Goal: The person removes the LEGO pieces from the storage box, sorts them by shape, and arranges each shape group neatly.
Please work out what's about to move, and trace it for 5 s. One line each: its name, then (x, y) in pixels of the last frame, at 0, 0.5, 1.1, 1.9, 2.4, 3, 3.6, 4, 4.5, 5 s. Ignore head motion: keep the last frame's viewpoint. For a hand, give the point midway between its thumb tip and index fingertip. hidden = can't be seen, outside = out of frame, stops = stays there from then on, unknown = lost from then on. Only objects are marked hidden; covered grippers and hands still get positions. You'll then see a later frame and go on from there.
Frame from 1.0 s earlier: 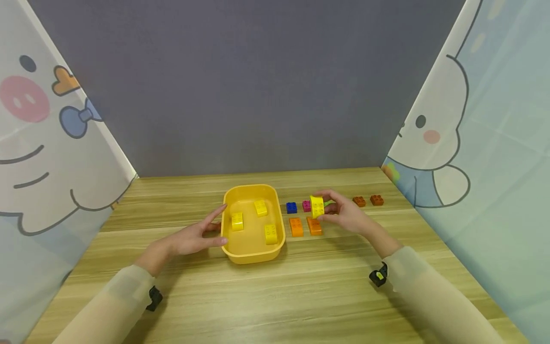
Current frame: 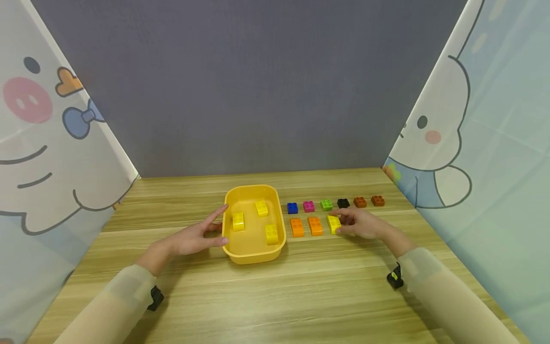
yellow curved LEGO brick: (238, 222) (238, 222) (238, 222) (238, 222) (238, 222) (243, 231) (247, 230) (244, 223) (253, 204) (314, 202)
right hand: (335, 225) (334, 225) (334, 220) (268, 213) (239, 216) (243, 234) (240, 234) (238, 226) (250, 209) (312, 206)

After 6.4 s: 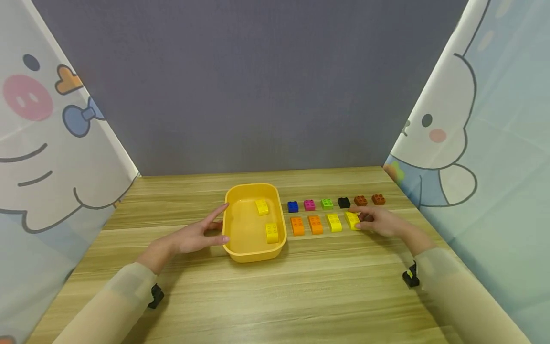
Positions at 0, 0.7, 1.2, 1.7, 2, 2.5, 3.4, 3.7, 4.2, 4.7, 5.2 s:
yellow curved LEGO brick: (261, 206) (261, 206) (261, 206) (261, 206) (261, 206) (261, 206) (253, 213) (253, 214) (252, 212) (261, 201) (300, 198)
right hand: (355, 220) (354, 220) (355, 211) (313, 208) (281, 205) (254, 203) (248, 214) (246, 217) (246, 214) (255, 203) (297, 199)

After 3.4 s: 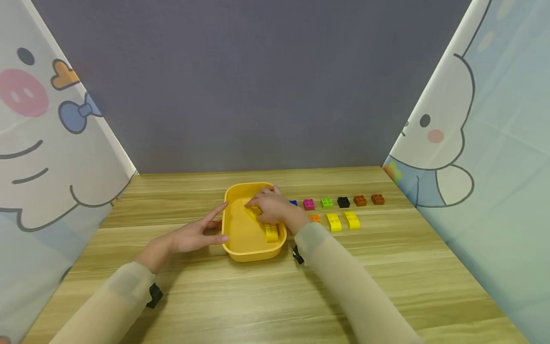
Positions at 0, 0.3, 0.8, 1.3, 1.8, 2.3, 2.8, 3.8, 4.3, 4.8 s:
yellow curved LEGO brick: (253, 212) (253, 214) (252, 211) (262, 200) (301, 198) (345, 200) (373, 206) (370, 218) stops
right hand: (248, 214) (246, 217) (245, 214) (255, 202) (298, 199) (347, 202) (375, 207) (372, 219) (371, 219) (375, 210)

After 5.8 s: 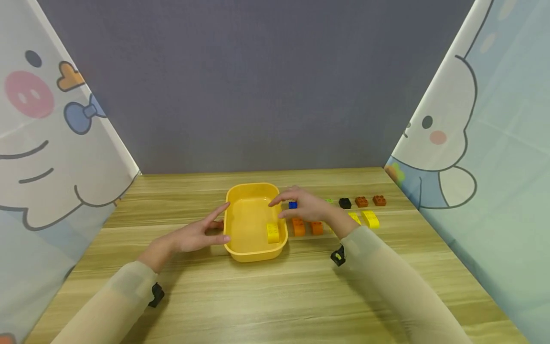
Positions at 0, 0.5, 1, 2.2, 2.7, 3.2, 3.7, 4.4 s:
yellow curved LEGO brick: (272, 232) (272, 232) (265, 231) (260, 207) (289, 202) (364, 196) (388, 205) (388, 216)
right hand: (273, 214) (263, 229) (257, 229) (254, 212) (285, 205) (365, 198) (392, 206) (393, 217)

